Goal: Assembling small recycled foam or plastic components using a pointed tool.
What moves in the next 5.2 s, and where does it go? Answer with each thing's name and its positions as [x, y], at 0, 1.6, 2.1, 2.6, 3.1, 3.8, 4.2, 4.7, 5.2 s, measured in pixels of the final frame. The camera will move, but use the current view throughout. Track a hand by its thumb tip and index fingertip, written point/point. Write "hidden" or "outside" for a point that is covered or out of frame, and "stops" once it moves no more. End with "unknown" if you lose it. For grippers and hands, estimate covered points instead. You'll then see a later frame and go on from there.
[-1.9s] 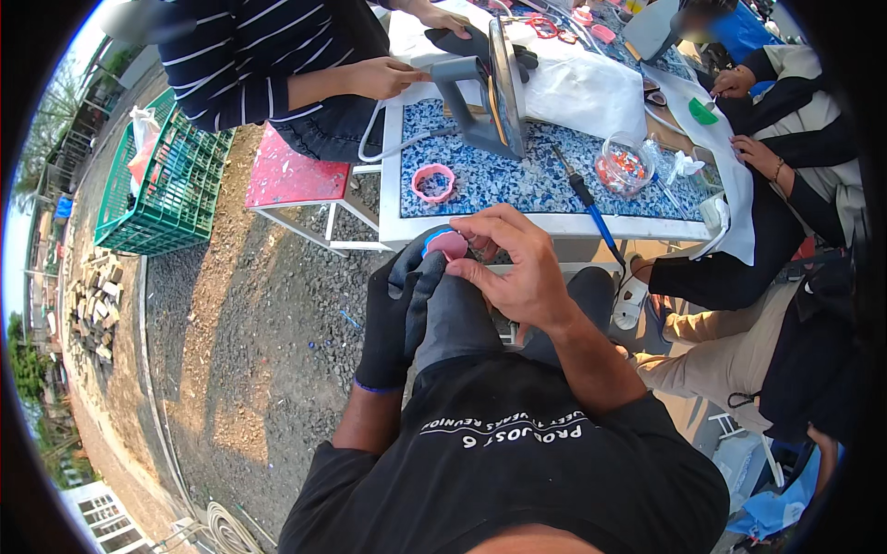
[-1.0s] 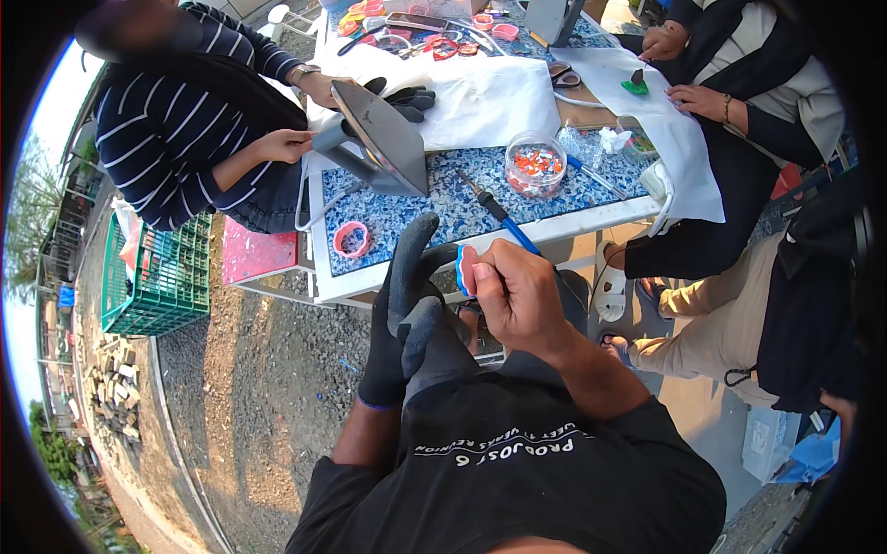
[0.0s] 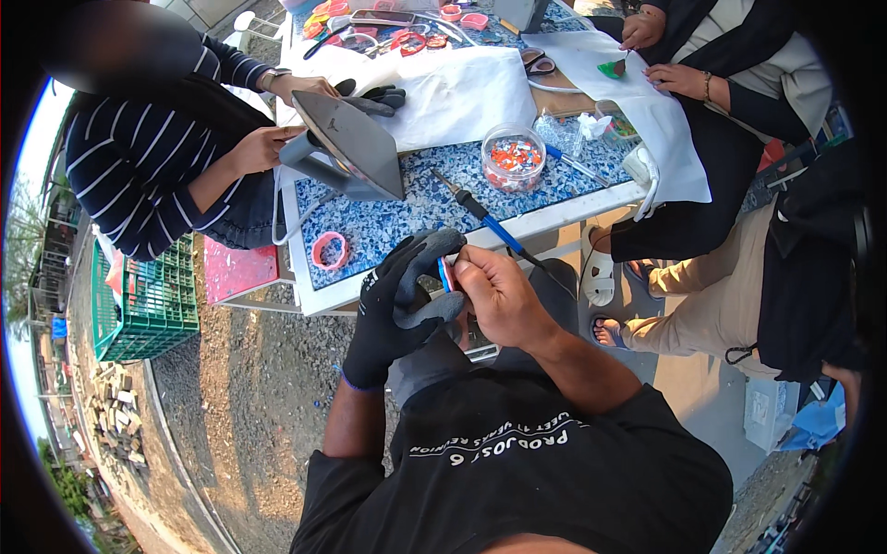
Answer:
pink flower-shaped stamp mold: [450, 273] [438, 284] [457, 322] [461, 326] [462, 330] [465, 320] [463, 322] [455, 330] [464, 316]
blue plastic flower piece: [443, 274] [430, 286] [447, 320] [452, 322] [454, 327] [456, 317] [454, 322] [447, 329] [455, 314]
left hand: [460, 307]/[441, 241] [443, 307]/[438, 259] [442, 355]/[433, 287] [454, 366]/[444, 295] [455, 360]/[448, 292] [463, 341]/[456, 287] [462, 354]/[443, 280] [466, 344]/[458, 302] [465, 326]/[462, 272]
right hand: [458, 264]/[456, 293] [451, 288]/[452, 285] [460, 329]/[453, 309] [460, 331]/[462, 312] [468, 339]/[461, 323] [462, 324]/[460, 309] [465, 323]/[473, 301] [465, 319]/[471, 309] [472, 312]/[474, 308]

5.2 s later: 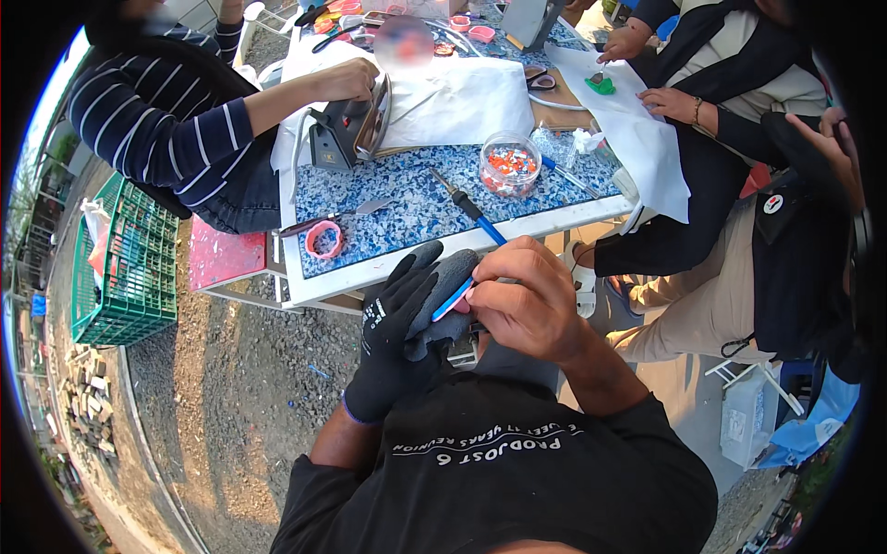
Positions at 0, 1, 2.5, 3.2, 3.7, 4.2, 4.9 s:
pink flower-shaped stamp mold: [460, 302] hidden [453, 273] [478, 266] stops
blue plastic flower piece: [452, 299] [449, 298] [461, 253] [484, 245] hidden hidden [478, 248]
left hand: [460, 312]/[461, 259] [449, 310]/[455, 272] [444, 275]/[466, 239] [455, 262]/[466, 252] stops
right hand: [467, 300]/[473, 291] [472, 306]/[468, 285] [490, 290]/[486, 271] [505, 277]/[496, 262] [507, 283]/[498, 255] [503, 278]/[496, 252] [504, 281]/[494, 262]

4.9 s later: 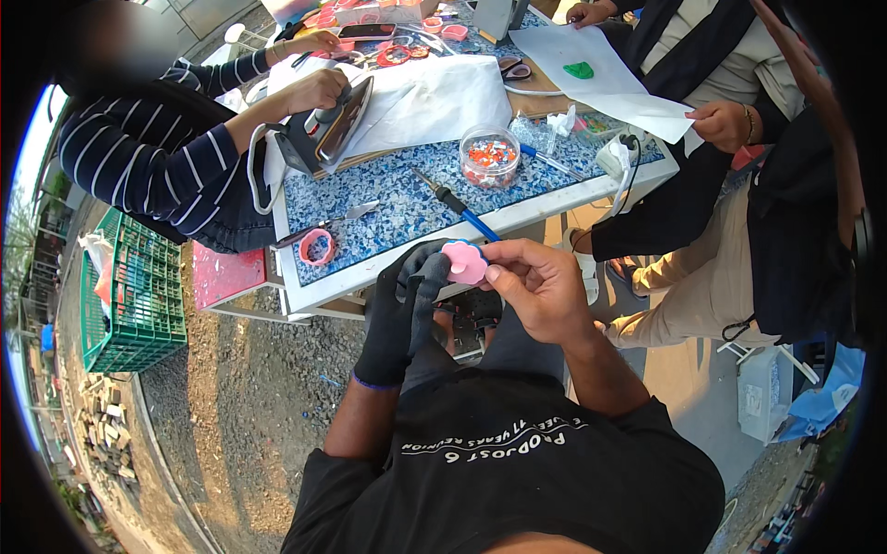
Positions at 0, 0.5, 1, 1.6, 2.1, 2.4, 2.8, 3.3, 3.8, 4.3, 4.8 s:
pink flower-shaped stamp mold: [464, 263] [462, 270] [465, 262] [460, 262] [464, 265] [469, 268] [466, 257] [448, 260] [437, 257] [426, 254] [416, 252]
blue plastic flower piece: [462, 244] [469, 252] [471, 246] [469, 255] [471, 257] [475, 260] [473, 249] [454, 258] [447, 252] [429, 235] [444, 221]
left hand: [444, 264]/[452, 253] [441, 268]/[452, 258] [443, 265]/[448, 249] [462, 275]/[444, 238] [463, 279]/[447, 236] [473, 286]/[457, 242] [468, 282]/[455, 238] [462, 279]/[444, 232] [446, 271]/[437, 230] [433, 260]/[414, 220] [403, 256]/[395, 226]
right hand: [489, 274]/[478, 256] [489, 277]/[479, 260] [492, 269]/[486, 250] [491, 276]/[483, 249] [483, 281]/[475, 257] [486, 278]/[473, 264] [486, 271]/[472, 257] [469, 281]/[464, 261] [467, 271]/[460, 252] [446, 252]/[441, 233] [461, 210]/[448, 209]

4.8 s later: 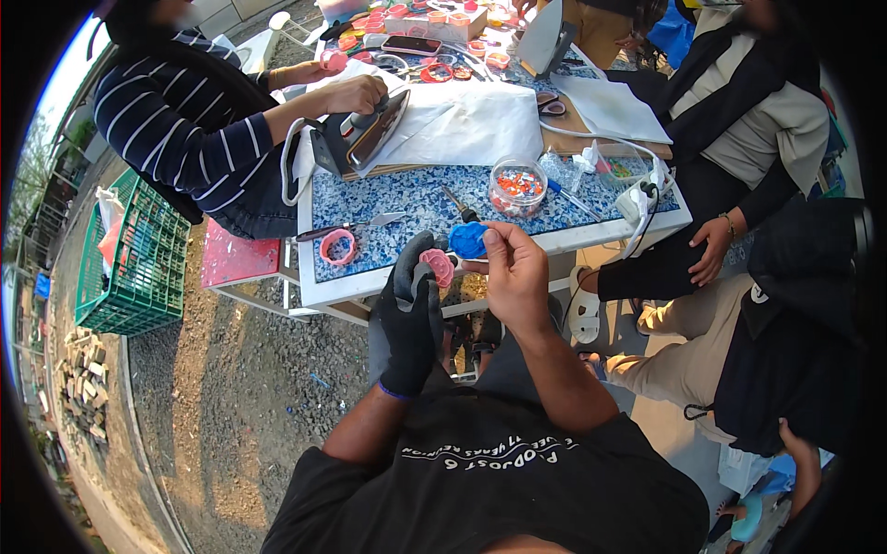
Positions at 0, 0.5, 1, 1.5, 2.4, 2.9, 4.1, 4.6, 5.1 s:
pink flower-shaped stamp mold: [438, 266] hidden hidden hidden [378, 229] [386, 219] stops
blue plastic flower piece: [468, 241] [480, 244] [487, 250] [483, 254] [459, 258] [430, 242] [451, 245] [457, 251] [452, 232]
left hand: [426, 268]/[421, 238] [408, 238]/[421, 217] [407, 232]/[419, 210] [387, 211]/[401, 202] [357, 220]/[374, 200] [354, 220]/[369, 202] [438, 251]/[442, 229] [445, 262]/[446, 237] [429, 252]/[439, 233]
right hand: [486, 233]/[473, 230] [486, 252]/[485, 232] [501, 259]/[501, 236] [494, 262]/[498, 233] [474, 265]/[479, 250] [441, 248]/[447, 235] [465, 251]/[470, 215] [464, 257]/[464, 237] [468, 244]/[466, 223]

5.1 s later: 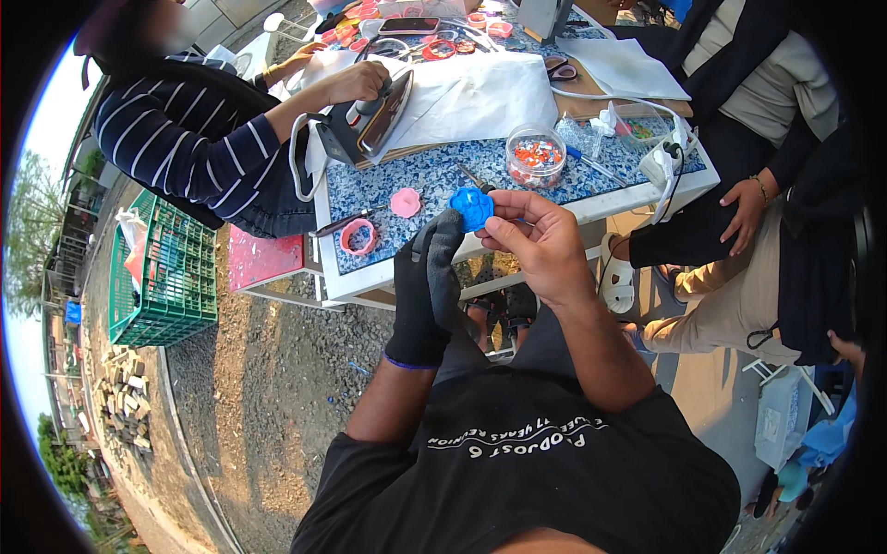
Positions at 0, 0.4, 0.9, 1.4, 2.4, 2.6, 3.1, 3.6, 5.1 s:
blue plastic flower piece: [471, 209] [477, 210] [489, 224] [501, 224] [496, 233] [480, 240] [456, 246] [427, 259] [458, 254]
craft knife with blue grip: [589, 162] [589, 162] [589, 162] [589, 162] [589, 162] [589, 162] [589, 162] [582, 160] [620, 244]
left hand: [449, 232]/[458, 212] [421, 215]/[454, 202] [472, 230]/[466, 198] [481, 237]/[475, 204] [459, 251]/[453, 217] [475, 266]/[467, 232] [453, 273]/[443, 243] [424, 271]/[434, 264] [448, 258]/[463, 261]
right hand: [488, 221]/[485, 199] [495, 220]/[491, 200] [502, 232]/[498, 211] [510, 233]/[507, 214] [504, 243]/[509, 232] [495, 255]/[499, 243] [590, 175]/[599, 158] [588, 166]/[587, 151] [623, 244]/[609, 249]

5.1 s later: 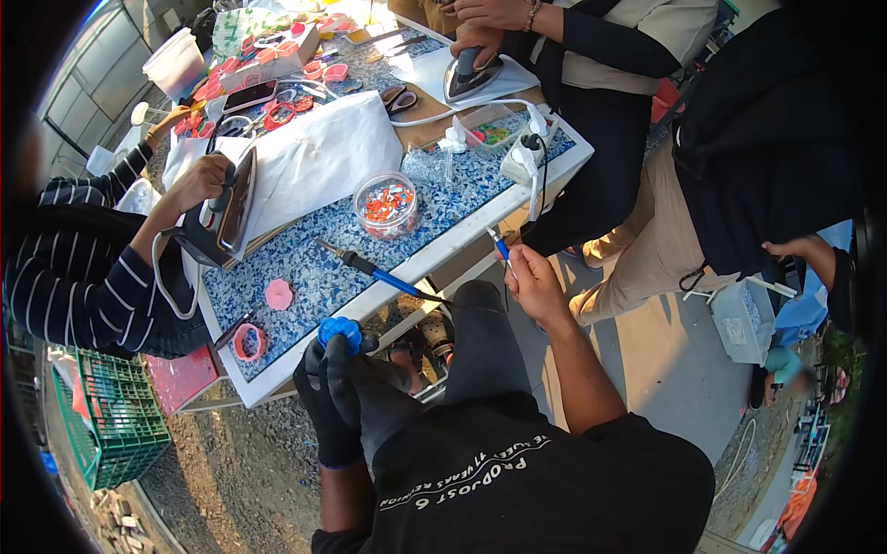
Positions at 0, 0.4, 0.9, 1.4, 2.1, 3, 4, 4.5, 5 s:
blue plastic flower piece: [340, 334] [358, 328] [375, 349] [383, 362] [381, 350] [393, 322] [394, 328] [394, 326] [388, 333]
craft knife with blue grip: [504, 253] [500, 291] [413, 323] [407, 341] [406, 331] [440, 309] [439, 321] [440, 321] [439, 335]
left hand: [329, 343]/[348, 337] [354, 340]/[365, 334] [364, 367]/[370, 338] [376, 365]/[389, 357] [375, 357]/[382, 347] [378, 359]/[373, 332] [369, 350]/[389, 343] [368, 359]/[380, 346] [368, 358]/[362, 330]
right hand: [507, 253]/[495, 263] [505, 283]/[493, 287] [431, 325]/[415, 312] [409, 345]/[395, 336] [413, 339]/[404, 324] [409, 317]/[407, 310] [423, 320]/[411, 322] [421, 323]/[408, 318] [412, 341]/[408, 329]

